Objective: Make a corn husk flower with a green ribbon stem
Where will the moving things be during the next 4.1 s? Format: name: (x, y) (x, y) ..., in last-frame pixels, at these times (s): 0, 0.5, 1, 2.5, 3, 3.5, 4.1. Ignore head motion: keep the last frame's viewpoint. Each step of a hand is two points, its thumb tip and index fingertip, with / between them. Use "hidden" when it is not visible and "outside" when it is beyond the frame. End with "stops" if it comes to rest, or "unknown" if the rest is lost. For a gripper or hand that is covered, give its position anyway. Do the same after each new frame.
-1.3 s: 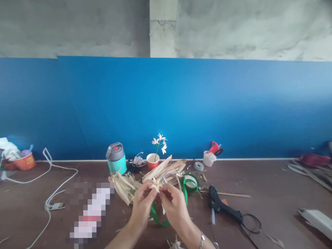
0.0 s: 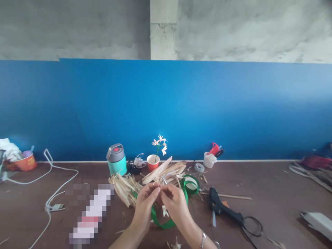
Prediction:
small corn husk flower on a thin stem: (158, 185) (156, 185) (157, 184) (163, 189) stops
black hot glue gun: (223, 207) (223, 207) (223, 207) (181, 206) stops
left hand: (160, 188)/(160, 187) (158, 187)/(155, 194) (159, 187)/(160, 191) (166, 192)/(166, 195) stops
right hand: (158, 191)/(157, 196) (157, 194)/(155, 200) (162, 192)/(157, 195) (178, 206)/(180, 210) (177, 206)/(181, 213) stops

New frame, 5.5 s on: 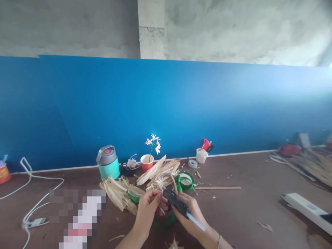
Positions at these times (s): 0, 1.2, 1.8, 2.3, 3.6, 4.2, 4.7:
small corn husk flower on a thin stem: (159, 187) (159, 187) (158, 185) (156, 186) (137, 163) (156, 165) (152, 170)
black hot glue gun: (176, 202) (177, 201) (180, 198) (212, 193) (214, 196) stops
green ribbon: (164, 223) (164, 223) (164, 223) (164, 223) (159, 189) (174, 213) (171, 209)
left hand: (163, 191)/(163, 196) (163, 190)/(164, 199) (159, 189)/(162, 197) (159, 190)/(161, 194) (140, 168)/(141, 172) (155, 172)/(159, 169) (155, 171)/(154, 171)
right hand: (174, 206)/(175, 211) (175, 204)/(174, 209) (178, 200)/(180, 203) (221, 200)/(214, 191) (164, 197)/(156, 182) (157, 177)/(159, 179) (159, 169)/(161, 178)

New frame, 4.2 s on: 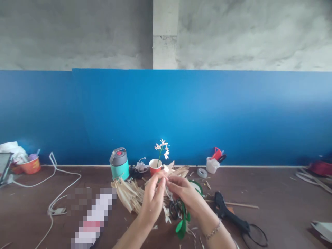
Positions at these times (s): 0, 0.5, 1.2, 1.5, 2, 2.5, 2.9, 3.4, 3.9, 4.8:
small corn husk flower on a thin stem: (164, 171) (161, 176) (161, 177) (161, 176) (161, 177) (161, 177) (162, 177) (162, 177) (163, 177) (165, 177)
green ribbon: (182, 223) (180, 218) (180, 219) (179, 219) (178, 219) (177, 219) (178, 219) (178, 219) (179, 219) (174, 219)
left hand: (164, 178)/(168, 176) (164, 177)/(162, 177) (167, 181)/(164, 182) (169, 182)/(164, 183) (169, 183)/(165, 186) (170, 183)/(165, 186) (166, 179)/(166, 186) (167, 179)/(167, 187) (166, 179)/(168, 186) (166, 181)/(167, 189)
right hand: (165, 184)/(167, 186) (168, 176)/(169, 184) (167, 179)/(168, 183) (167, 180)/(169, 183) (167, 179)/(171, 183) (167, 179)/(171, 183) (167, 178)/(171, 183) (168, 178)/(171, 183) (167, 179)/(169, 184) (167, 179)/(170, 180)

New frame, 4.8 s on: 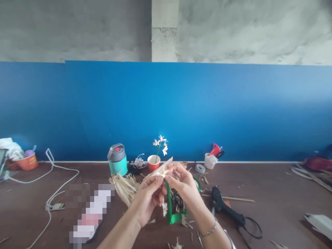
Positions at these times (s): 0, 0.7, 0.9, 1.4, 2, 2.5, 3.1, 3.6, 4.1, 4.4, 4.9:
left hand: (163, 176)/(165, 185) (166, 178)/(166, 189) (167, 178)/(167, 187) (164, 177)/(163, 181) (165, 179)/(164, 183) (164, 180)/(161, 184) (161, 180)/(163, 184) (164, 180)/(163, 186) (164, 182)/(162, 186) (164, 181)/(161, 186) (160, 179)/(159, 182)
right hand: (165, 175)/(168, 175) (166, 177)/(167, 183) (166, 176)/(169, 182) (164, 177)/(167, 182) (167, 179)/(165, 182) (167, 181)/(166, 183) (168, 181)/(165, 183) (168, 182)/(166, 185) (169, 182)/(165, 184) (169, 180)/(165, 185) (164, 180)/(161, 182)

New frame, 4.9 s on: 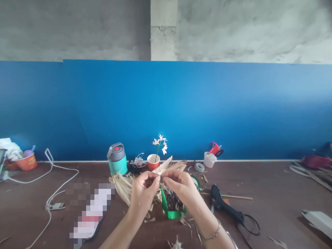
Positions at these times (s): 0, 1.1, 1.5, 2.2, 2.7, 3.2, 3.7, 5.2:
green ribbon: (170, 214) (164, 221) (172, 228) (167, 231) (168, 232) (169, 233) (172, 224) (176, 226)

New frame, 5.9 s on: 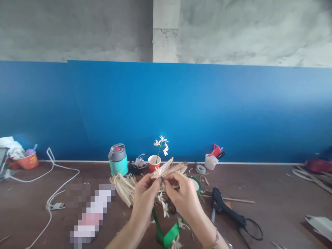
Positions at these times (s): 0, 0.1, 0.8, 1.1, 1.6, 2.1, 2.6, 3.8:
small corn husk flower on a thin stem: (158, 174) (159, 174) (166, 177) (164, 177) (162, 177) (163, 176) (161, 177) (157, 171)
green ribbon: (167, 237) (166, 238) (176, 229) (173, 225) (173, 225) (174, 225) (174, 226) (172, 222)
left hand: (163, 177)/(161, 183) (163, 177)/(161, 184) (165, 181)/(166, 187) (164, 180)/(165, 185) (162, 181)/(161, 189) (163, 182)/(165, 184) (162, 179)/(163, 185) (162, 174)/(159, 181)

